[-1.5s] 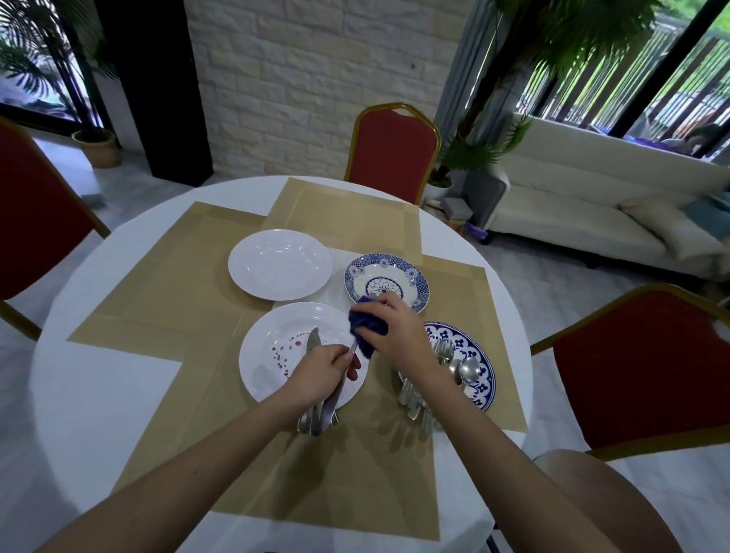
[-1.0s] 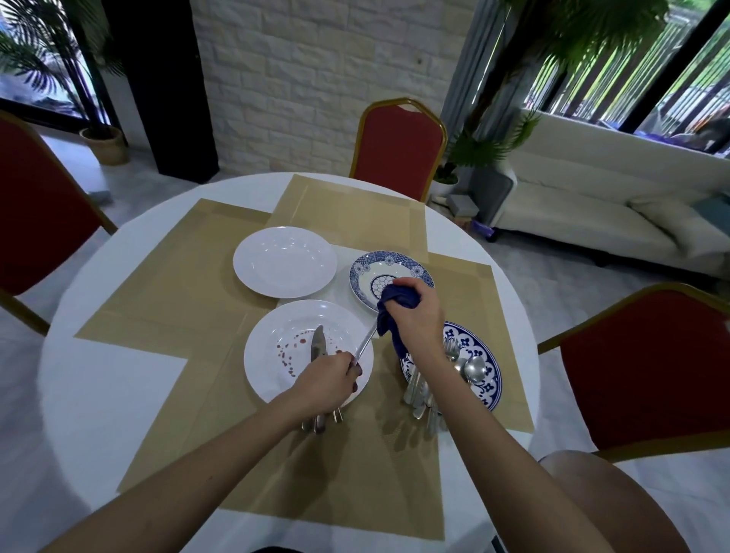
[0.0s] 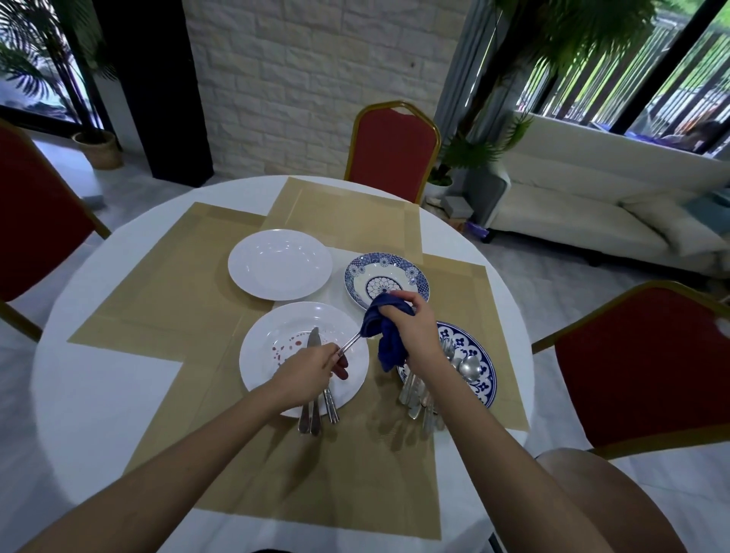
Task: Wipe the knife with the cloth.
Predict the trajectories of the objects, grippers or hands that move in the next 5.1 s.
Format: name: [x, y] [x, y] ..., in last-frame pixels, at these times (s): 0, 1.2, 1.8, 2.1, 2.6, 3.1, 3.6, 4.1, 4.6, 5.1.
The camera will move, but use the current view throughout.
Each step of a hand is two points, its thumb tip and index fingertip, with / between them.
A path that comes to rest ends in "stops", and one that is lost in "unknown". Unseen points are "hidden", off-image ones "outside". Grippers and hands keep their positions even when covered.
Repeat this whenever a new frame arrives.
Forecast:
blue cloth: [387, 325] [494, 406] [480, 403] [439, 369] [368, 364] [368, 364] [333, 329] [396, 282] [358, 311] [395, 308]
silver table knife: [346, 348] [428, 375] [435, 371] hidden hidden hidden hidden hidden hidden hidden
silver table knife: hidden [315, 365] [315, 365] [313, 370] [310, 378] [285, 365] [317, 350] [339, 338] [336, 339] [345, 331]
left hand: [338, 350]/[347, 363] [422, 367]/[423, 383] [427, 374]/[425, 377] [360, 360]/[365, 359] [307, 389]/[296, 400] [276, 373]/[271, 380] [313, 345]/[323, 356] [326, 355]/[335, 358] [319, 345]/[329, 344] [329, 349]/[333, 340]
right hand: [381, 307]/[390, 295] [505, 383]/[479, 380] [486, 375]/[465, 379] [445, 344]/[419, 348] [366, 340]/[346, 354] [353, 354]/[359, 346] [326, 336]/[322, 311] [388, 283]/[392, 268] [348, 317]/[350, 291] [378, 303]/[404, 295]

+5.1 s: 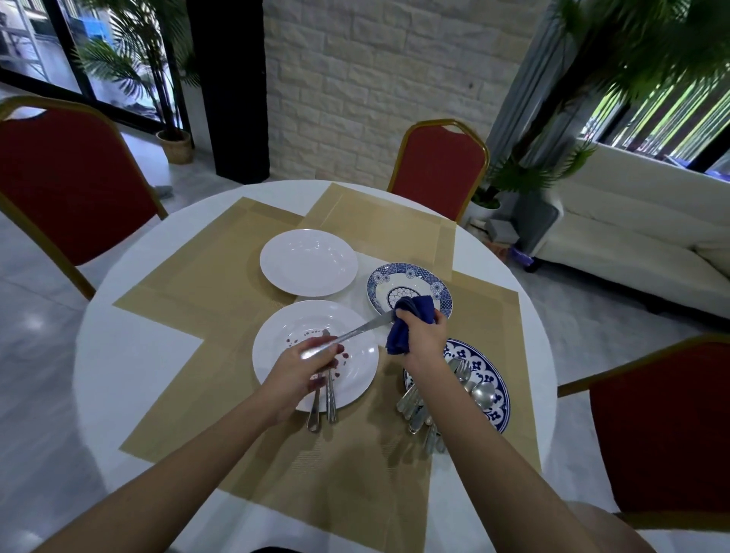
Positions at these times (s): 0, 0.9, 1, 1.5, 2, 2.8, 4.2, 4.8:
blue cloth: [409, 318] [397, 347] [402, 340] [378, 291] [397, 287] [384, 298] [506, 424] [443, 368]
silver table knife: [355, 332] [291, 311] [305, 317] [351, 346] [360, 354] [351, 342] [436, 395] hidden
left hand: [335, 346]/[341, 339] [299, 319]/[309, 330] [304, 324]/[308, 336] [347, 348]/[352, 358] [349, 359]/[362, 371] [344, 344]/[350, 353] [434, 395]/[424, 399] [353, 370]/[353, 355]
right hand: [393, 310]/[421, 306] [391, 328]/[416, 334] [394, 324]/[419, 324] [365, 302]/[375, 272] [381, 292]/[398, 263] [367, 303]/[383, 276] [505, 404]/[528, 415] [437, 352]/[456, 356]

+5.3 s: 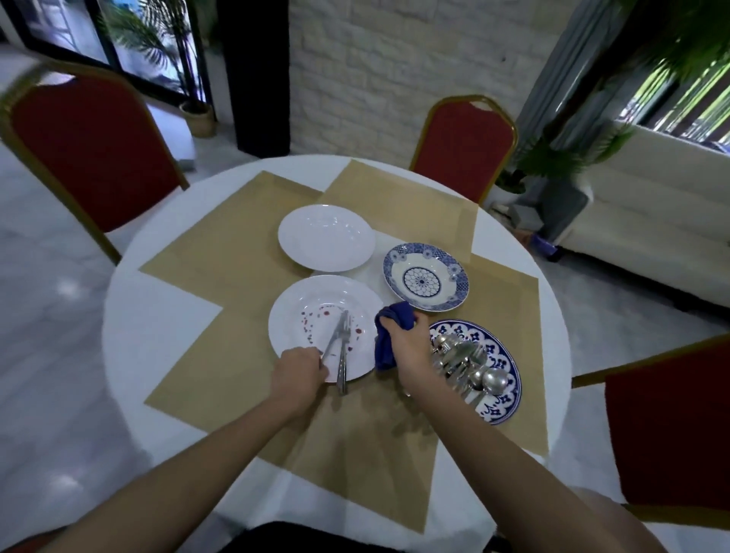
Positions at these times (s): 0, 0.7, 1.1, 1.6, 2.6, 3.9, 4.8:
blue cloth: [391, 330] [367, 291] [417, 284] [374, 302] [391, 345] [394, 278] [376, 305]
silver table knife: [328, 349] [336, 321] [343, 318] [348, 319] [358, 339] [363, 319] [354, 325]
left hand: [317, 362]/[312, 369] [328, 319]/[336, 333] [348, 327]/[333, 345] [349, 322]/[348, 348] [342, 324]/[327, 344] [359, 320]/[367, 325] [358, 320]/[361, 331]
right hand: [381, 317]/[401, 312] [355, 296]/[363, 274] [409, 283]/[422, 271] [365, 307]/[371, 284] [384, 365]/[379, 333] [383, 279]/[392, 257] [364, 304]/[368, 281]

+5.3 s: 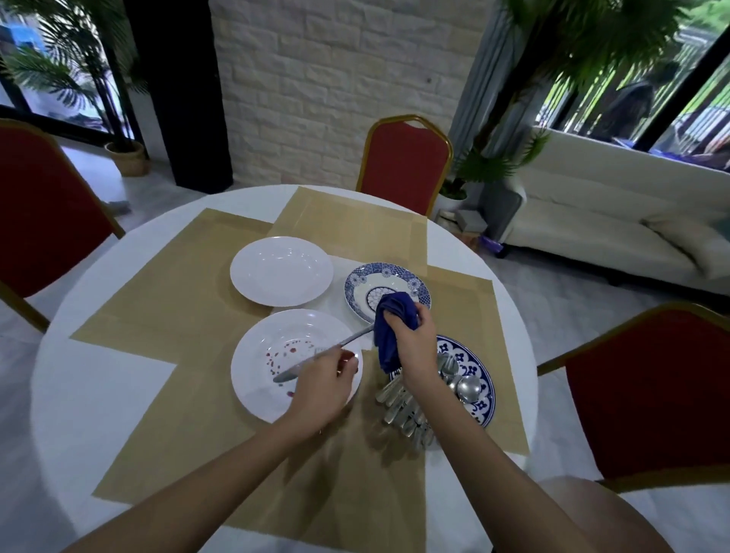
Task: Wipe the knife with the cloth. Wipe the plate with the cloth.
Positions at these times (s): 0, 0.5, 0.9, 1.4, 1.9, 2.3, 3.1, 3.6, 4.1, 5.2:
blue cloth: [394, 323] [463, 379] [485, 412] [451, 392] [373, 366] [325, 356] [387, 325] [355, 350] [468, 361] [317, 368]
silver table knife: [330, 350] [389, 323] [418, 385] hidden hidden hidden hidden hidden hidden hidden
silver fork: [315, 409] [315, 409] [315, 409] [315, 409] [312, 393] [312, 380] [349, 369] [344, 376] [422, 393] hidden
left hand: [352, 353]/[354, 352] [393, 328]/[398, 339] [420, 391]/[411, 397] [388, 371]/[385, 376] [302, 401]/[294, 407] [314, 373]/[321, 380] [336, 381]/[329, 371] [329, 370]/[339, 395] [390, 386]/[390, 400] [256, 379]/[241, 359]
right hand: [384, 312]/[397, 303] [462, 360]/[472, 352] [483, 393]/[495, 387] [450, 372]/[460, 367] [366, 350]/[374, 341] [316, 360]/[312, 335] [378, 316]/[385, 302] [345, 357]/[347, 331] [475, 347]/[480, 344] [303, 385]/[306, 367]

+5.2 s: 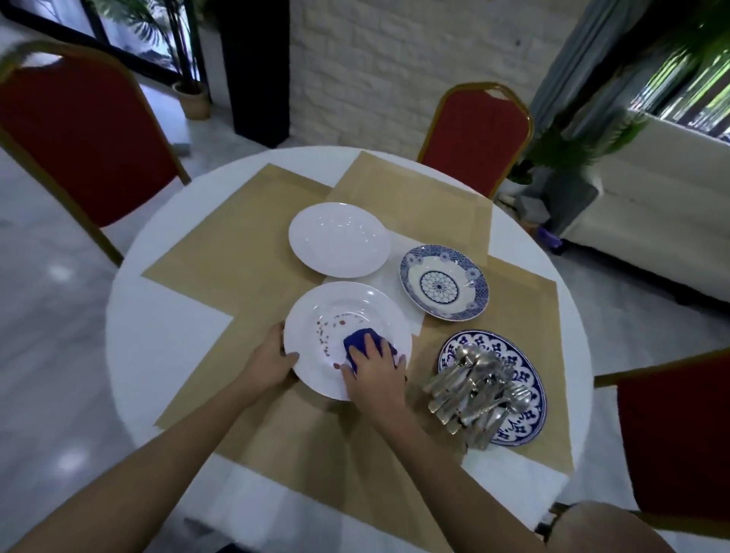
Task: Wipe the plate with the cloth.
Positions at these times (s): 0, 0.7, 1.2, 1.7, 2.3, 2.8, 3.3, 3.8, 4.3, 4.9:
blue cloth: [365, 345] [317, 346] [351, 304] [382, 289] [435, 262] [364, 321] [389, 225] [371, 312] [419, 254] [502, 254]
white deep plate: [347, 340] [346, 338] [355, 332] [355, 299] [395, 281] [364, 272] [407, 315] [392, 267] [429, 299] [411, 287]
left hand: [309, 349]/[293, 324] [298, 351]/[297, 328] [313, 349]/[306, 320] [309, 293]/[313, 269] [329, 240]/[345, 225] [288, 230]/[319, 227] [338, 254]/[362, 248] [329, 235]/[345, 221] [370, 248]/[385, 233] [343, 230]/[334, 222]
right hand: [350, 360]/[353, 342] [324, 369]/[314, 341] [348, 325]/[348, 297] [393, 309]/[379, 282] [443, 292]/[429, 262] [376, 341]/[356, 308] [392, 256]/[383, 214] [375, 343]/[367, 303] [421, 279]/[414, 241] [465, 277]/[488, 229]

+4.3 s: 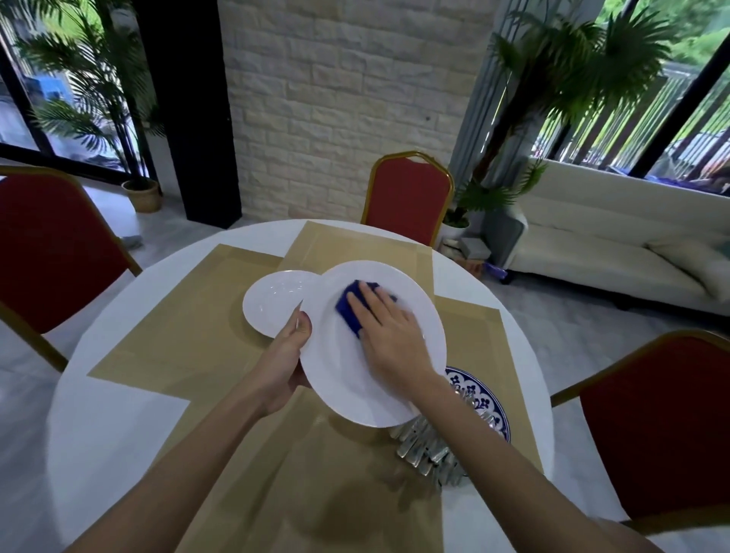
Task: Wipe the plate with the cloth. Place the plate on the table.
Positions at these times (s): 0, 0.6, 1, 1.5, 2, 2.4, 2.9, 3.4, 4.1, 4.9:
blue cloth: [358, 304] [420, 293] [404, 305] [346, 270] [370, 264] [329, 400] [366, 426] [397, 455] [470, 523] [469, 532]
white deep plate: [372, 343] [355, 335] [346, 320] [341, 333] [337, 328] [334, 327] [309, 389] [317, 393] stops
left hand: [309, 306]/[323, 291] [284, 295]/[278, 288] [283, 301]/[300, 289] [286, 314]/[308, 307] [276, 309]/[300, 304] [299, 336]/[316, 318] [282, 426]/[312, 414] [274, 447]/[303, 440] [298, 452]/[304, 448] [270, 401]/[274, 364]
right hand: [364, 327]/[353, 294] [394, 318]/[407, 274] [399, 308]/[407, 287] [353, 278]/[348, 261] [377, 266]/[370, 252] [323, 376]/[313, 382] [361, 382]/[350, 397] [388, 438]/[402, 422] [445, 520]/[482, 506] [350, 403]/[362, 369]

